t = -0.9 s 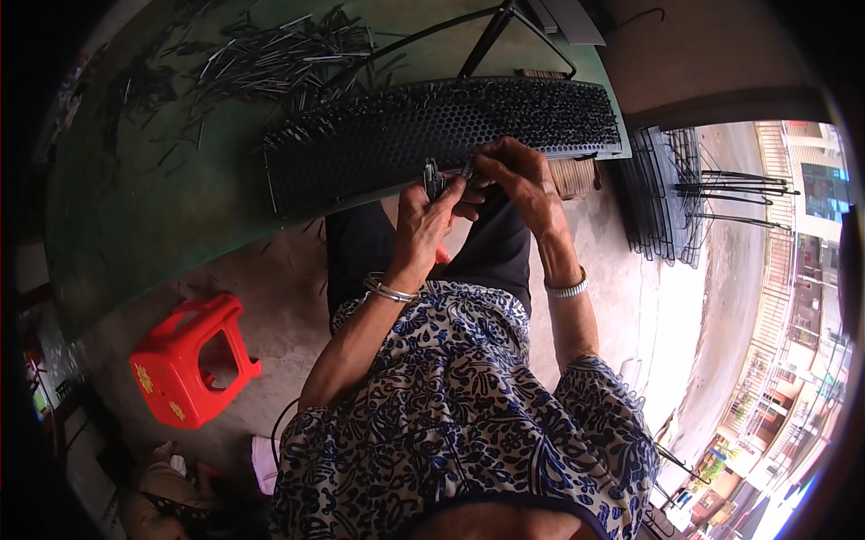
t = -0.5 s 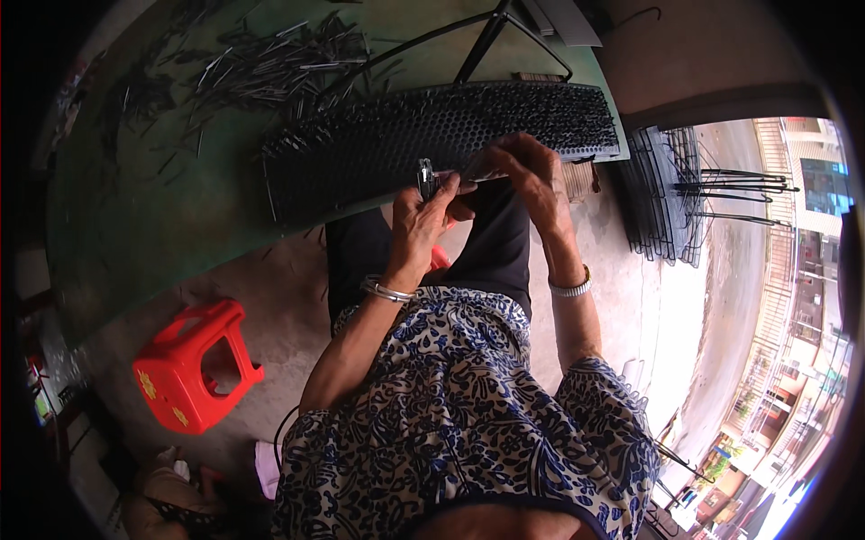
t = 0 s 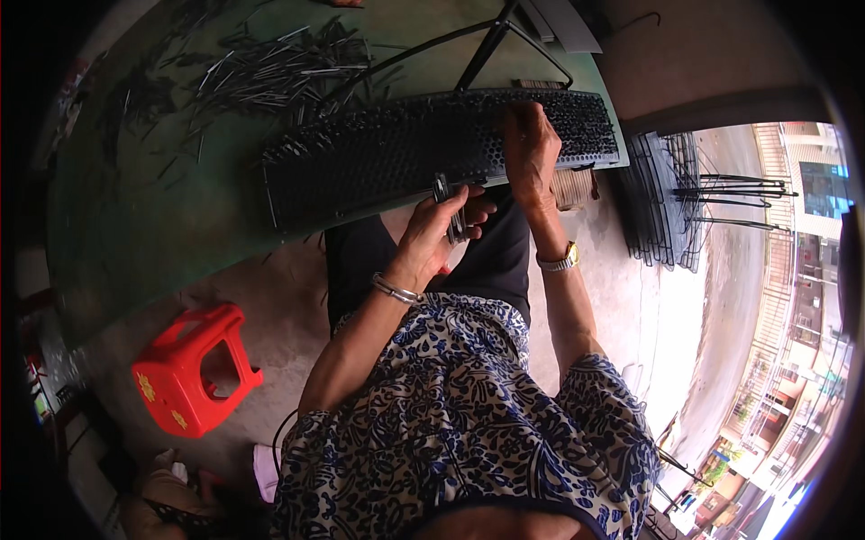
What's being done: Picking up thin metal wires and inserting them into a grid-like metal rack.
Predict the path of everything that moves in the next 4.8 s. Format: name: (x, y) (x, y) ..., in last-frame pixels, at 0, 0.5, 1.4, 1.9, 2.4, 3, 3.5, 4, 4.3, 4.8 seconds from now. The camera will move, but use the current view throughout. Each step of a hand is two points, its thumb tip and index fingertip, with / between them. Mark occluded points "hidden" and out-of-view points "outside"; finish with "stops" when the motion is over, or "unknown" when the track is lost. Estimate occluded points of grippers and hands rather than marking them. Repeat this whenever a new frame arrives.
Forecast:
thin metal wire: hidden hidden hidden (466, 186) (515, 153) hidden hidden hidden hidden hidden
left hand: (466, 182)/(478, 188) (461, 183)/(478, 191) (461, 185)/(474, 190) (470, 191)/(478, 196) (462, 181)/(476, 190) (456, 189)/(470, 195) (461, 189)/(474, 194) (471, 199)/(482, 210) (478, 196)/(486, 205) (475, 193)/(482, 199)
right hand: (512, 112)/(514, 108) (508, 108)/(511, 108) (499, 121)/(496, 110) (478, 186)/(473, 179) (530, 130)/(528, 129) (511, 129)/(514, 126) (507, 135)/(508, 125) (482, 196)/(479, 193) (488, 189)/(488, 192) (488, 184)/(486, 189)

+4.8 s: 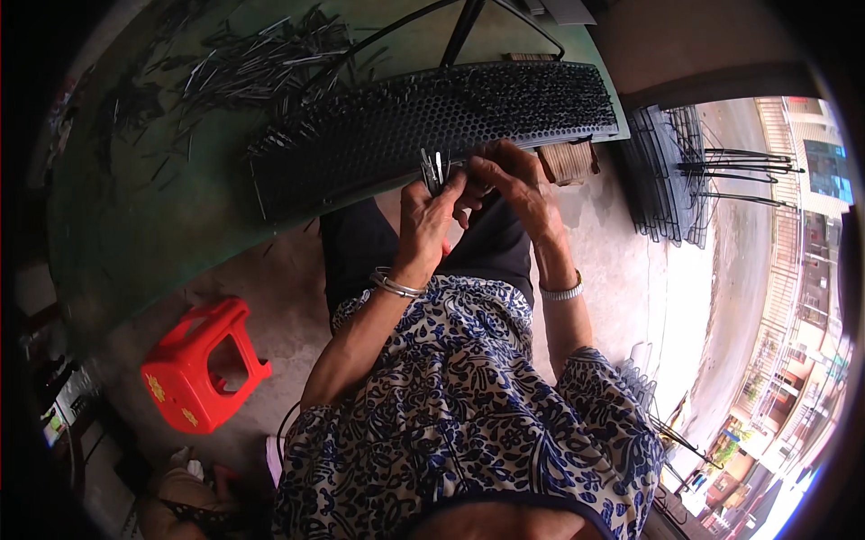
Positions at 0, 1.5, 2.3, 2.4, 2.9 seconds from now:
thin metal wire: (464, 163) (520, 140) hidden hidden hidden
right hand: (478, 161)/(476, 167) (510, 117)/(507, 108) (505, 121)/(506, 107) (504, 124)/(508, 109) (526, 136)/(532, 132)

